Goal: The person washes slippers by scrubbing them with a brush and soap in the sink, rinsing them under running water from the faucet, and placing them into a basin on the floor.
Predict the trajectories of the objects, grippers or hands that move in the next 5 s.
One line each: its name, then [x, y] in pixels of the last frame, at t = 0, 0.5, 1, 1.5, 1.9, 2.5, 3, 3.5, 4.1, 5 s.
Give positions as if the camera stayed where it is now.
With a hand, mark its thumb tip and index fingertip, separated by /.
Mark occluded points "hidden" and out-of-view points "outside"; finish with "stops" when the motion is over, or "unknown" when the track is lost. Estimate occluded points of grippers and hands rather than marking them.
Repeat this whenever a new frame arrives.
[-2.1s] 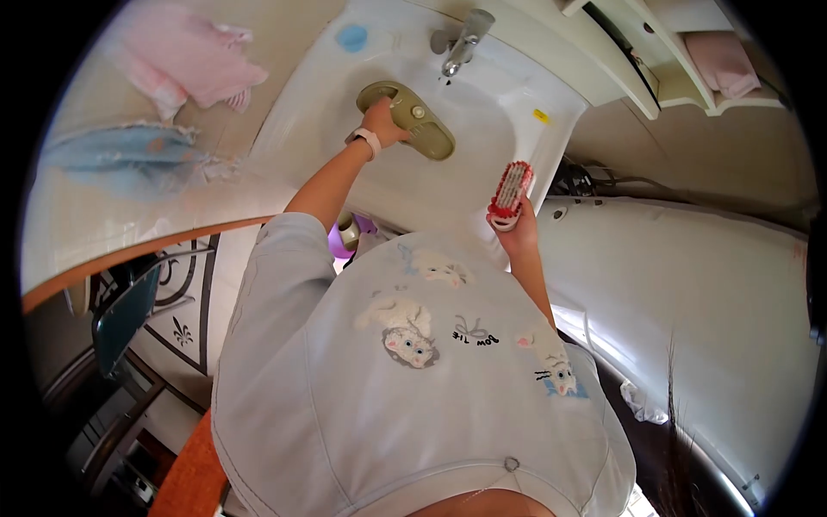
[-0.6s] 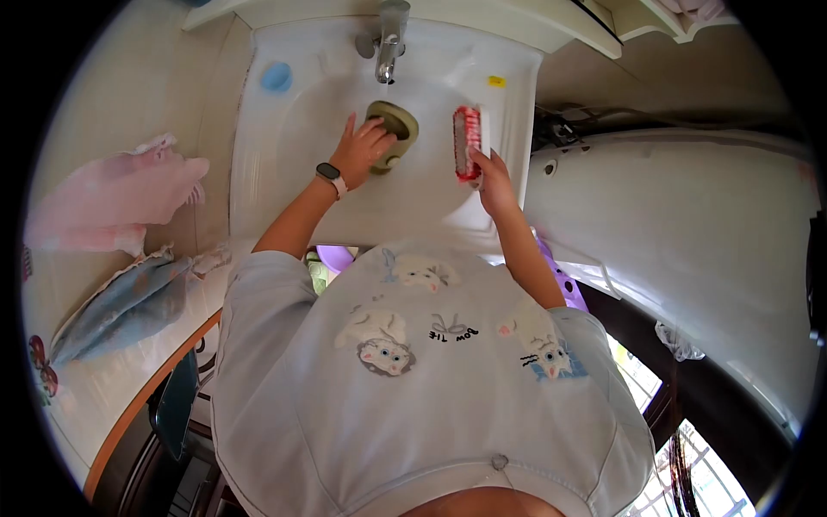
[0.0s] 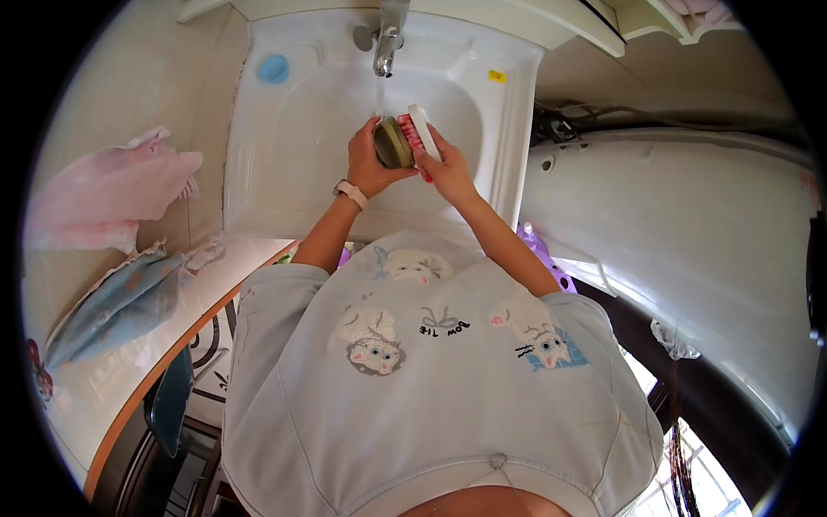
olive green slipper: [392, 145] [406, 158] [372, 122] [345, 154] [364, 136] [373, 130] [362, 163] [373, 181] [375, 178] [374, 152]
red and white scrub brush: [419, 138] [421, 123] [405, 131] [416, 136] [459, 140] [450, 139] [372, 147] [407, 156] [412, 154] [451, 137]
left hand: [415, 166]/[383, 121] [423, 176]/[401, 130] [400, 139]/[367, 108] [316, 132]/[310, 136] [399, 116]/[370, 84] [368, 91]/[361, 95] [336, 153]/[323, 161] [355, 186]/[355, 165] [352, 184]/[352, 165] [340, 161]/[340, 143]
right hand: [419, 154]/[428, 129] [416, 148]/[427, 111] [404, 163]/[411, 123] [414, 144]/[427, 129] [457, 144]/[470, 132] [447, 147]/[461, 134] [375, 169]/[380, 145] [392, 168]/[395, 146] [392, 172]/[387, 147] [438, 150]/[442, 129]

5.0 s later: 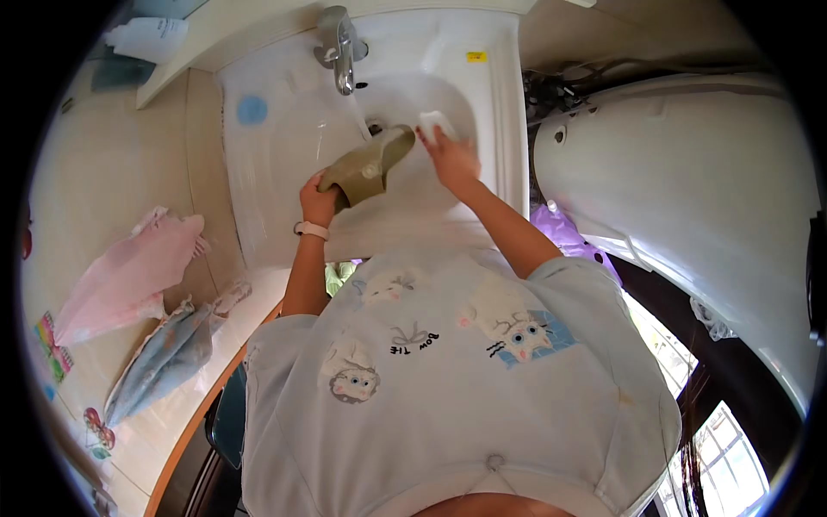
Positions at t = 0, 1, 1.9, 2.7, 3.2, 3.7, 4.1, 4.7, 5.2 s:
olive green slipper: [366, 168] [334, 132] [355, 140] [313, 160] [298, 173] [273, 199] [295, 223] [331, 221] [342, 251]
red and white scrub brush: [439, 134] [504, 139] [295, 71] [313, 98] [432, 140] [477, 133] [467, 151] [418, 179] [351, 224]
left hand: [334, 185]/[330, 167] [294, 141]/[299, 127] [327, 139]/[336, 137] [278, 159]/[284, 154] [272, 182]/[270, 163] [246, 236]/[249, 220] [278, 260]/[278, 248] [316, 262]/[326, 244] [362, 269]/[345, 258]
right hand: [429, 151]/[429, 128] [507, 146]/[518, 132] [304, 93]/[312, 51] [321, 118]/[324, 88] [432, 141]/[429, 142] [484, 131]/[477, 128] [475, 147]/[471, 151] [418, 183]/[410, 169] [362, 240]/[348, 212]

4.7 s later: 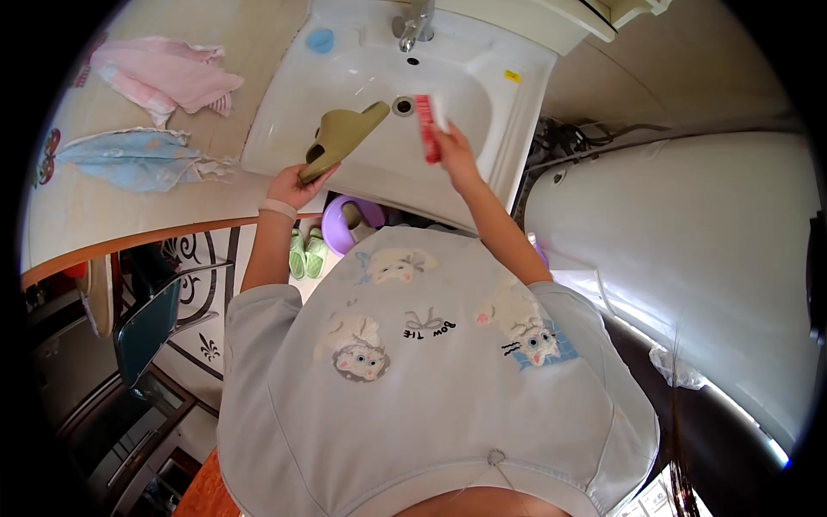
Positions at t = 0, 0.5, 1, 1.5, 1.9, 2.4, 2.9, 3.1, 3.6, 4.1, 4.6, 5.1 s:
olive green slipper: [341, 138] [339, 158] [334, 158] [344, 147] [347, 154] [337, 144] [335, 146] [333, 146] [337, 141] [338, 144] [341, 146] [340, 152]
red and white scrub brush: [432, 127] [359, 139] [333, 136] [341, 140] [363, 140] [351, 150] [349, 147] [358, 132] [366, 127] [342, 129] [331, 134] [351, 122]
left hand: [310, 165]/[325, 158] [348, 182]/[338, 167] [337, 173]/[330, 166] [344, 168]/[338, 160] [352, 185]/[346, 172] [342, 195]/[346, 183] [346, 194]/[347, 180] [349, 178]/[344, 163] [342, 167]/[332, 162] [343, 175]/[334, 170] [339, 169]/[329, 166] [343, 171]/[333, 152]
right hand: [432, 126]/[428, 120] [362, 155]/[362, 130] [342, 158]/[333, 132] [350, 160]/[342, 136] [368, 152]/[366, 126] [361, 173]/[354, 144] [360, 165]/[354, 136] [361, 156]/[357, 128] [370, 145]/[368, 123] [351, 144]/[341, 120] [337, 150]/[331, 126] [353, 137]/[350, 116]

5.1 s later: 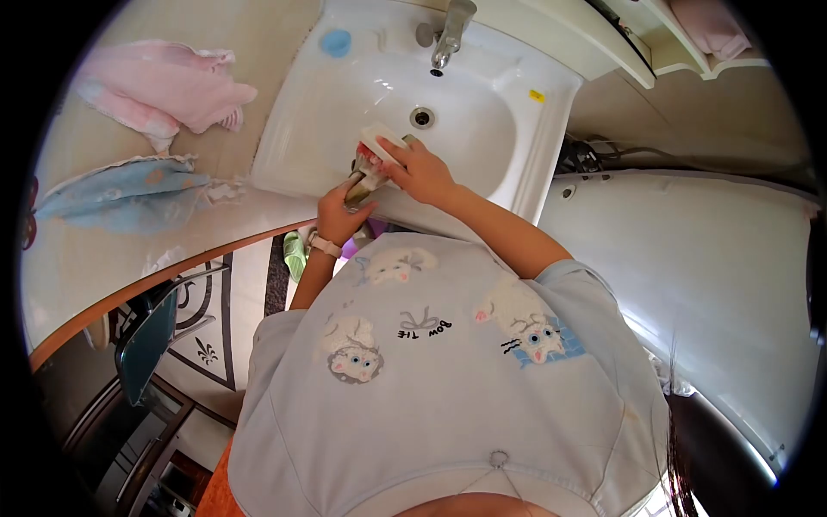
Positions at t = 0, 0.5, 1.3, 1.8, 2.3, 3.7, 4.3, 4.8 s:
olive green slipper: [370, 180] [378, 171] [378, 168] [381, 171] [389, 160] [381, 175] [393, 172] [385, 176]
red and white scrub brush: [384, 149] [394, 156] [374, 161] [407, 150] [382, 170] [411, 154] [389, 168] [406, 140]
left hand: [374, 201]/[362, 179] [383, 192]/[380, 174] [373, 192]/[368, 172] [387, 196]/[386, 177] [379, 197]/[376, 177] [380, 202]/[377, 183] stops
right hand: [387, 167]/[382, 141] [394, 172]/[389, 147] [384, 185]/[381, 159] [405, 164]/[407, 138] [390, 197]/[379, 166] [405, 172]/[404, 146] [391, 191]/[382, 162] [407, 154]/[407, 131]

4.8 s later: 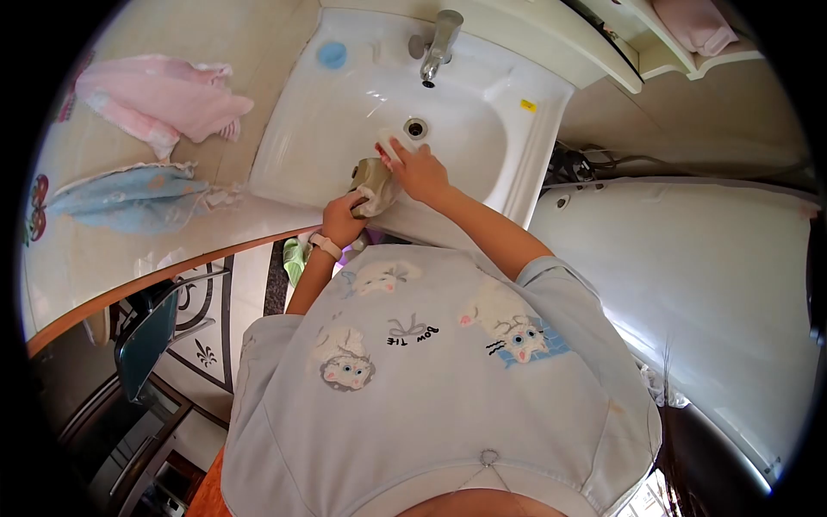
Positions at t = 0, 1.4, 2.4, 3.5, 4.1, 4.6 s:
red and white scrub brush: [394, 151] [388, 161] [391, 155] [387, 149] [389, 159] [378, 161]
left hand: [369, 213]/[369, 197] [372, 200]/[370, 181] [378, 202]/[374, 187] [374, 201]/[377, 183] [371, 204]/[366, 183] [369, 196]/[363, 176]
right hand: [394, 164]/[395, 142] [388, 172]/[392, 147] [391, 167]/[395, 142] [386, 161]/[389, 139] [382, 174]/[379, 148] [375, 184]/[374, 155]

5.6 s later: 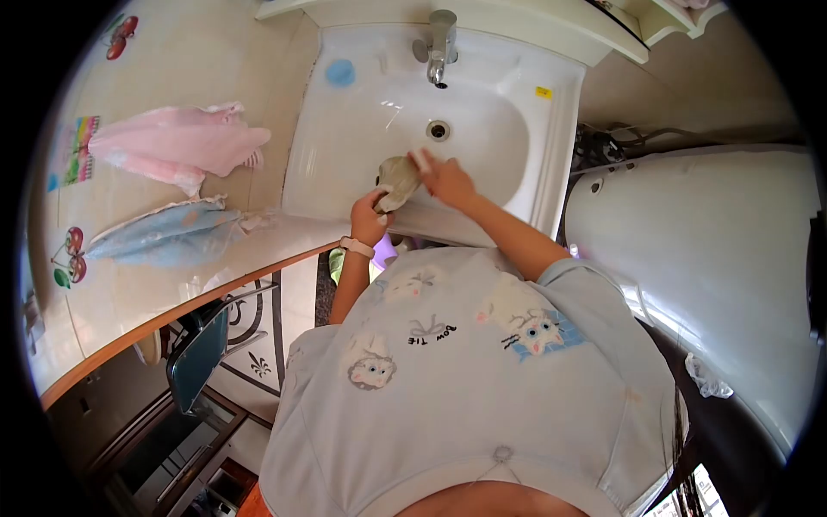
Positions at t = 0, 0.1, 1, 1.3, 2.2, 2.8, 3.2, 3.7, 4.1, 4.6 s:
red and white scrub brush: [425, 165] [400, 177] [442, 157] [427, 169] [406, 168] [418, 169] [409, 176] [427, 161] [413, 162] [387, 182]
left hand: [391, 214]/[388, 192] [380, 213]/[379, 192] [385, 213]/[384, 190] [384, 214]/[386, 193] [394, 213]/[391, 194] [405, 209]/[400, 192] [407, 215]/[402, 195] [409, 220]/[405, 196] [403, 216]/[398, 195] [392, 211]/[389, 188]
right hand: [421, 174]/[422, 153] [405, 198]/[399, 172] [437, 163]/[445, 148] [420, 189]/[418, 161] [407, 190]/[404, 166] [415, 189]/[414, 162] [415, 189]/[420, 163] [419, 170]/[424, 148] [404, 179]/[409, 154] [397, 197]/[391, 165]

